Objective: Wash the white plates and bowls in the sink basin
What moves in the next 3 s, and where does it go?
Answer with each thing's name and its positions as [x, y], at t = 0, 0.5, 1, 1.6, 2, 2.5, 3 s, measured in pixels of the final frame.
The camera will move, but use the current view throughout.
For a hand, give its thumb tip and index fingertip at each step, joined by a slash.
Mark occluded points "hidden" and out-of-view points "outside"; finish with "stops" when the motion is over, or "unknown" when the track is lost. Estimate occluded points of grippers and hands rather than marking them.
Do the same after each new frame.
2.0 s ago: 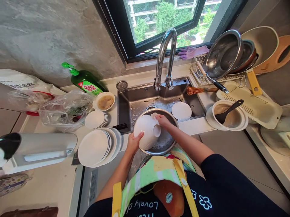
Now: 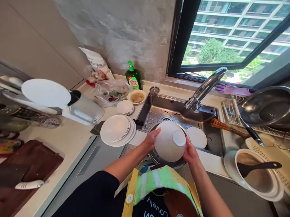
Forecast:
large white bowl: [170, 141] [176, 139] [171, 139] [165, 129] [159, 125] [157, 122] [156, 122]
left hand: [162, 129]/[167, 131] [162, 127]/[165, 130] [151, 140]/[163, 134] [123, 125]/[124, 119] [105, 138]/[105, 136] [107, 131]/[107, 126] [122, 124]/[128, 118]
right hand: [185, 137]/[181, 137] [190, 138]/[187, 135] [185, 146]/[186, 139] [171, 138]/[170, 127] [165, 133]/[165, 122] [163, 130]/[164, 120] [161, 130]/[164, 119]

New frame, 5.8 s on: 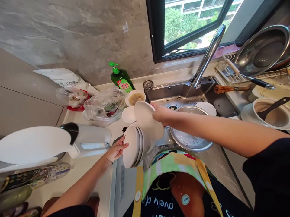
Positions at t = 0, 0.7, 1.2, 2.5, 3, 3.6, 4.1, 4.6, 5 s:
large white bowl: [149, 120] [149, 138] [150, 140] hidden hidden hidden hidden hidden hidden
white deep plate: [206, 108] [206, 108] [206, 108] [206, 108] [204, 107] [202, 105] [204, 102] [209, 94] [175, 131]
stack of white shallow bowls: [133, 146] [133, 136] [136, 139] stops
left hand: [129, 145]/[131, 136] [124, 141]/[124, 132] [125, 143]/[123, 135] [188, 117]/[187, 114] [200, 119]/[198, 113] [203, 109]/[201, 104] [200, 109]/[198, 105] [193, 99]/[194, 100] [169, 127]/[170, 128]
right hand: [148, 119]/[147, 108] [145, 136]/[142, 126] [150, 138]/[149, 134] [211, 100]/[208, 101] unknown

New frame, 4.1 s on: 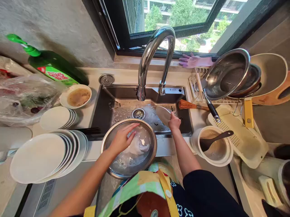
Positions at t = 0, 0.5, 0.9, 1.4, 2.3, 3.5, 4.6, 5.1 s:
white deep plate: [164, 116] [156, 114] [111, 149] [117, 149] [127, 144] [132, 143] stops
white dishcloth: [141, 146] [141, 146] [141, 141] [140, 134] [127, 139] [124, 132] [117, 145] [138, 139]
left hand: [136, 132]/[140, 125] [123, 120]/[135, 118] [85, 150]/[98, 147] [101, 149]/[105, 143] [106, 144]/[117, 140] [111, 145]/[120, 141] stops
right hand: [172, 119]/[171, 115] [171, 119]/[174, 115] [135, 143]/[134, 140] [139, 141]/[137, 138] [124, 142]/[121, 138] [123, 139]/[118, 136] [120, 154]/[113, 146] [138, 147]/[135, 137]

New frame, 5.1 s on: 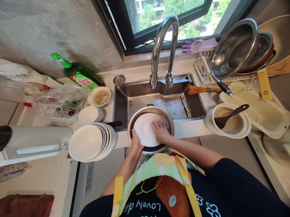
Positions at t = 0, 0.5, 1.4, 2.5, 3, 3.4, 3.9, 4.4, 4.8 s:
white dishcloth: [155, 126] [141, 130] [152, 133] [148, 117] [137, 134] [155, 130] [142, 127] [154, 131] [143, 118]
right hand: [156, 132]/[152, 124] [145, 134]/[138, 129] [153, 139]/[148, 132] [150, 121]/[146, 117] [143, 136]/[138, 134] [155, 133]/[154, 132] [143, 131]/[139, 128] [153, 135]/[152, 133] [147, 123]/[143, 119]

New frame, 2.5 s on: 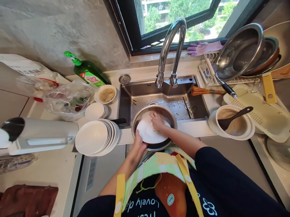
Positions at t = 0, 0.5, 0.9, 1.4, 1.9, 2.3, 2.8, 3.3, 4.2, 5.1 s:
white dishcloth: [152, 116] [141, 131] [159, 129] [146, 125] [157, 129] [147, 116] [146, 138] [150, 121] [156, 120] [151, 135]
right hand: [153, 119]/[150, 115] [147, 134]/[142, 132] [158, 131]/[157, 130] [147, 129]/[143, 126] [156, 133]/[156, 131] [151, 121]/[147, 118] [149, 139]/[147, 137] [152, 126]/[149, 121] [157, 126]/[153, 119] [160, 139]/[150, 135]

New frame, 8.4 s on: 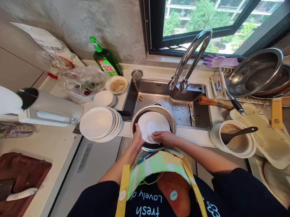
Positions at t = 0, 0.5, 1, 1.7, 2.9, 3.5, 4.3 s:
white deep plate: [153, 127] [152, 127] [153, 128] [152, 124] [144, 125] stops
white dishcloth: [152, 137] [146, 126] [149, 135] hidden [149, 128] [152, 133] [156, 122]
left hand: [136, 124]/[145, 124] [137, 124]/[144, 122] [138, 123]/[146, 122] [139, 124]/[138, 121] [143, 124]/[142, 124] [140, 123]/[140, 122] [141, 125]/[139, 123]
right hand: [161, 140]/[151, 138] [151, 132]/[145, 124] [150, 141]/[145, 136] [166, 110]/[160, 113] [150, 124]/[148, 119] [154, 136]/[150, 136] [158, 125]/[156, 121]

